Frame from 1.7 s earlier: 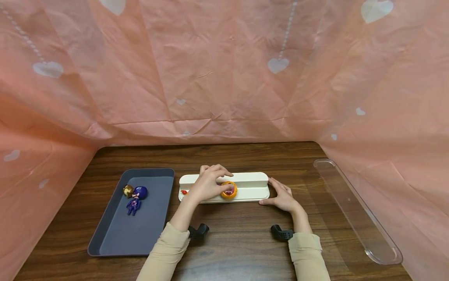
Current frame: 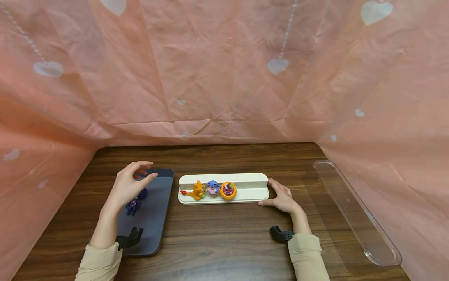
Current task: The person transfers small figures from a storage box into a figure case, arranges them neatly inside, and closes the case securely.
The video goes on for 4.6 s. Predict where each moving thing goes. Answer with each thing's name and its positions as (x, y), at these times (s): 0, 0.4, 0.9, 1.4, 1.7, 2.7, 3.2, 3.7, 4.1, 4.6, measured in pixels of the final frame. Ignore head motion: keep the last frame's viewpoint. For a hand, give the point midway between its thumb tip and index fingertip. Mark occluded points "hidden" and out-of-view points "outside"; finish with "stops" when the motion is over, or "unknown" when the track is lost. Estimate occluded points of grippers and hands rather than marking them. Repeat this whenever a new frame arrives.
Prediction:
dark purple big-headed figure: (136, 201) (136, 201) (136, 201) (139, 197) (139, 197) (145, 177) (158, 168) (171, 167) (182, 163) (197, 164)
left hand: (159, 169) (147, 175) (146, 182) (148, 191) (147, 192) (152, 171) (164, 162) (178, 161) (189, 158) (207, 159)

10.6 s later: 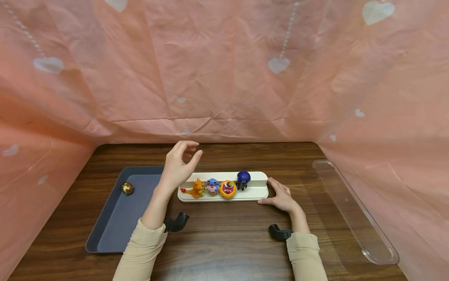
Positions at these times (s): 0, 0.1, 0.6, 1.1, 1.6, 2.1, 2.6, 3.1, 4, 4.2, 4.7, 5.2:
small brown and gold figure: (128, 188) (128, 188) (128, 188) hidden hidden hidden (129, 186) (130, 186) (135, 184) (134, 181) (141, 174) (153, 168)
left hand: (204, 149) (198, 148) (166, 149) (143, 163) (134, 174) (135, 181) (134, 183) (136, 184) (141, 184) (142, 180) (148, 173) (162, 168)

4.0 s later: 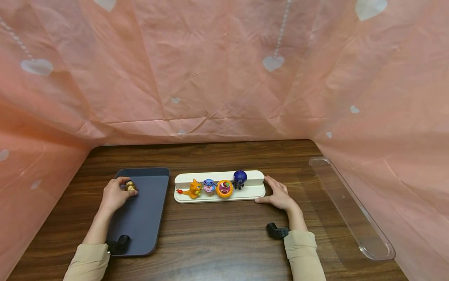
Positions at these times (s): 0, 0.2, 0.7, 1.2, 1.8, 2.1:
small brown and gold figure: (130, 187) (129, 184) (135, 176) (148, 170) (181, 172) (199, 176)
left hand: (136, 186) (137, 182) (143, 174) (157, 170) (191, 173) (208, 177)

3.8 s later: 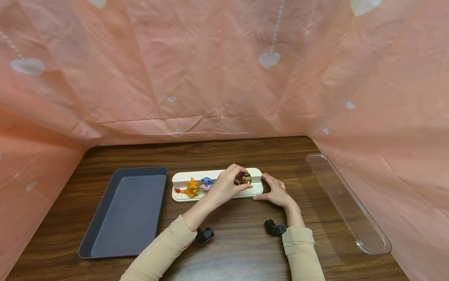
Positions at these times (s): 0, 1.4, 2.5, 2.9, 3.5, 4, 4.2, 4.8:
left hand: (254, 180) (259, 183) (256, 183) (254, 183) (254, 185) (258, 184) (259, 182) (221, 164)

